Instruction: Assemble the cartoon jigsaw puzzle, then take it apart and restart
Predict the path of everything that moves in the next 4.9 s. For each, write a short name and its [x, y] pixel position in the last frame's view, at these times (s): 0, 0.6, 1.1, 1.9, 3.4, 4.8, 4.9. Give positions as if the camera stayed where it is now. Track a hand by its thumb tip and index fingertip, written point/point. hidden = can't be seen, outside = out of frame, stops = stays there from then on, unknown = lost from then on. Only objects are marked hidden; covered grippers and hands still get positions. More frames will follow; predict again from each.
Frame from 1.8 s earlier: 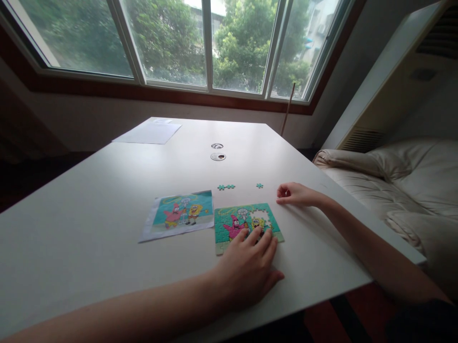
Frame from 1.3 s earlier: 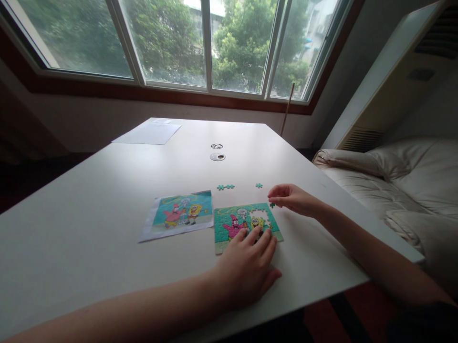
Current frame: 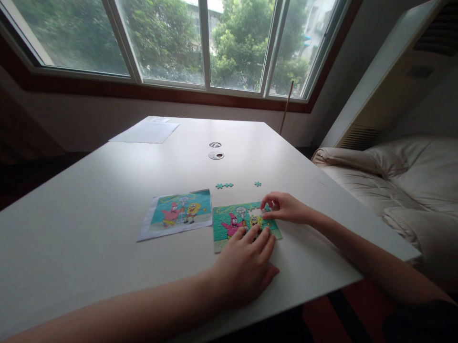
teal jigsaw piece: [258, 184] [258, 184] [264, 193] [251, 208] [246, 200] [253, 209] [253, 209]
left hand: [278, 269]/[277, 240] [276, 269]/[277, 240] [273, 266]/[268, 233] [272, 264]/[268, 234] [250, 207]/[247, 216] [250, 240]/[249, 221] [250, 239]/[249, 220]
right hand: [264, 218]/[263, 210] [262, 188]/[258, 182] [266, 197]/[266, 193] [253, 211]/[250, 210] [250, 202]/[249, 199] [255, 212]/[258, 213] [254, 213]/[258, 213]

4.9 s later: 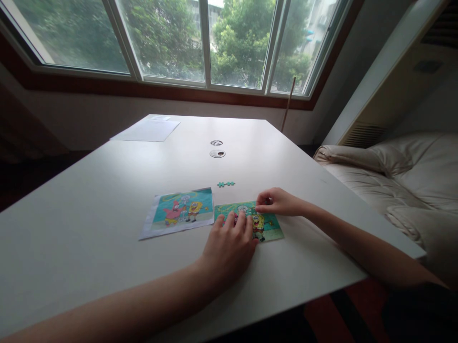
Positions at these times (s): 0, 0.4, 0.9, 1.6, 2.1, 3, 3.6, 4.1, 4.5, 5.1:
teal jigsaw piece: [230, 183] [230, 183] [230, 183] [233, 185] [259, 195] [258, 208] hidden hidden hidden hidden
teal jigsaw piece: [220, 184] [220, 184] [220, 184] [220, 184] [220, 184] [220, 184] [220, 184] [220, 184] [234, 190] [263, 208]
left hand: [253, 238]/[251, 218] [254, 237]/[251, 217] [260, 239]/[253, 215] [273, 263]/[273, 233] [274, 262]/[273, 232] [273, 263]/[273, 232] [273, 263]/[273, 232] [272, 263]/[272, 232] [273, 262]/[273, 233] [274, 259]/[273, 234]
right hand: [257, 211]/[260, 211] [256, 212]/[261, 210] [257, 196]/[258, 197] [235, 190]/[236, 186] [258, 195]/[255, 193] [259, 210]/[258, 206] [253, 197]/[254, 195] [222, 187]/[223, 182] [237, 192]/[239, 190] [267, 210]/[267, 208]

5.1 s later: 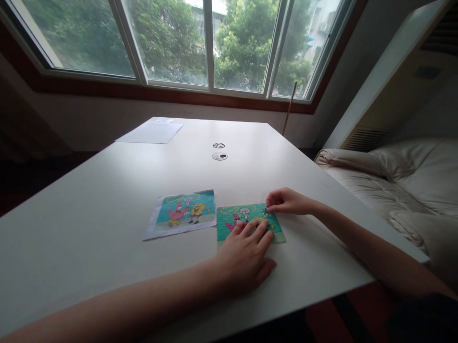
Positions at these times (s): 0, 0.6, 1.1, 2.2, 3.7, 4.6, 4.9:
cartoon jigsaw puzzle: [250, 227] [250, 227] [250, 227] [251, 228] [258, 223] [313, 199] [313, 199]
left hand: [276, 262]/[275, 237] [271, 252]/[272, 231] [272, 248]/[270, 227] [213, 270]/[230, 249] [222, 283]/[236, 247] [324, 243]/[308, 212] [297, 243]/[293, 219]
right hand: [269, 212]/[269, 210] [267, 213]/[269, 208] [266, 211]/[269, 206] [280, 241]/[268, 204] [288, 232]/[275, 204] [335, 202]/[325, 193] [335, 203]/[325, 193]

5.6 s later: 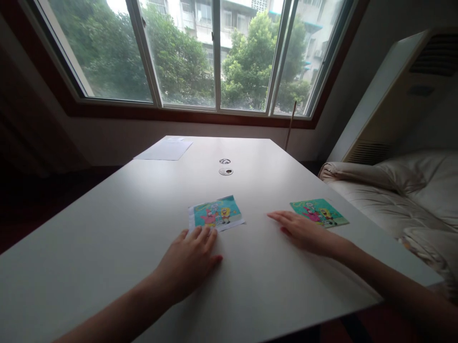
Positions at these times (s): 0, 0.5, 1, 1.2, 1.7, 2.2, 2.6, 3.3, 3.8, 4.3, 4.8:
printed cartoon reference picture: [216, 215] [253, 190] [286, 189] [297, 189] stops
left hand: [217, 252]/[216, 233] [246, 232]/[242, 214] [241, 232]/[240, 214] unknown
right hand: [285, 226]/[270, 214] [267, 202]/[262, 196] unknown

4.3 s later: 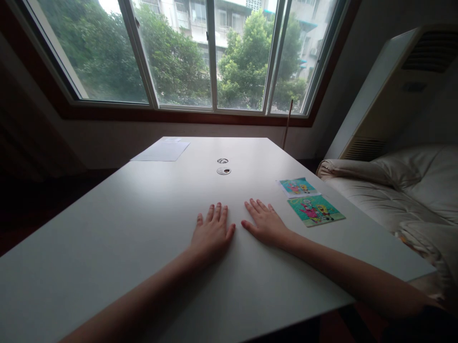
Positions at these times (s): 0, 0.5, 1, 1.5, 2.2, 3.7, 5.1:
cartoon jigsaw puzzle: [316, 211] [316, 211] [316, 211] [316, 211] [316, 211] [253, 226] [202, 243]
printed cartoon reference picture: [297, 187] [297, 187] [297, 187] [297, 187] [297, 187] [151, 193] [148, 196]

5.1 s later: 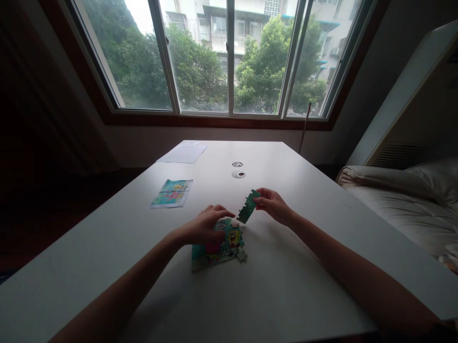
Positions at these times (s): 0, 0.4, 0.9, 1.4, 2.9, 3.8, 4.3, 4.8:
teal section of joined jigsaw pieces: [248, 206] [246, 206] [247, 204] [249, 204] [245, 205] [240, 208] stops
left hand: [224, 234]/[237, 219] [242, 217]/[241, 216] [240, 216]/[236, 212] [238, 211]/[236, 209] [236, 214]/[237, 208] [236, 213]/[235, 208] [235, 211]/[237, 207] [237, 210]/[238, 205]
right hand: [254, 200]/[254, 197] [249, 202]/[249, 199] [244, 208]/[250, 201] [245, 205]/[252, 201] [240, 208]/[246, 202] [237, 210]/[237, 209] [237, 210]/[237, 209] [241, 204]/[240, 208]

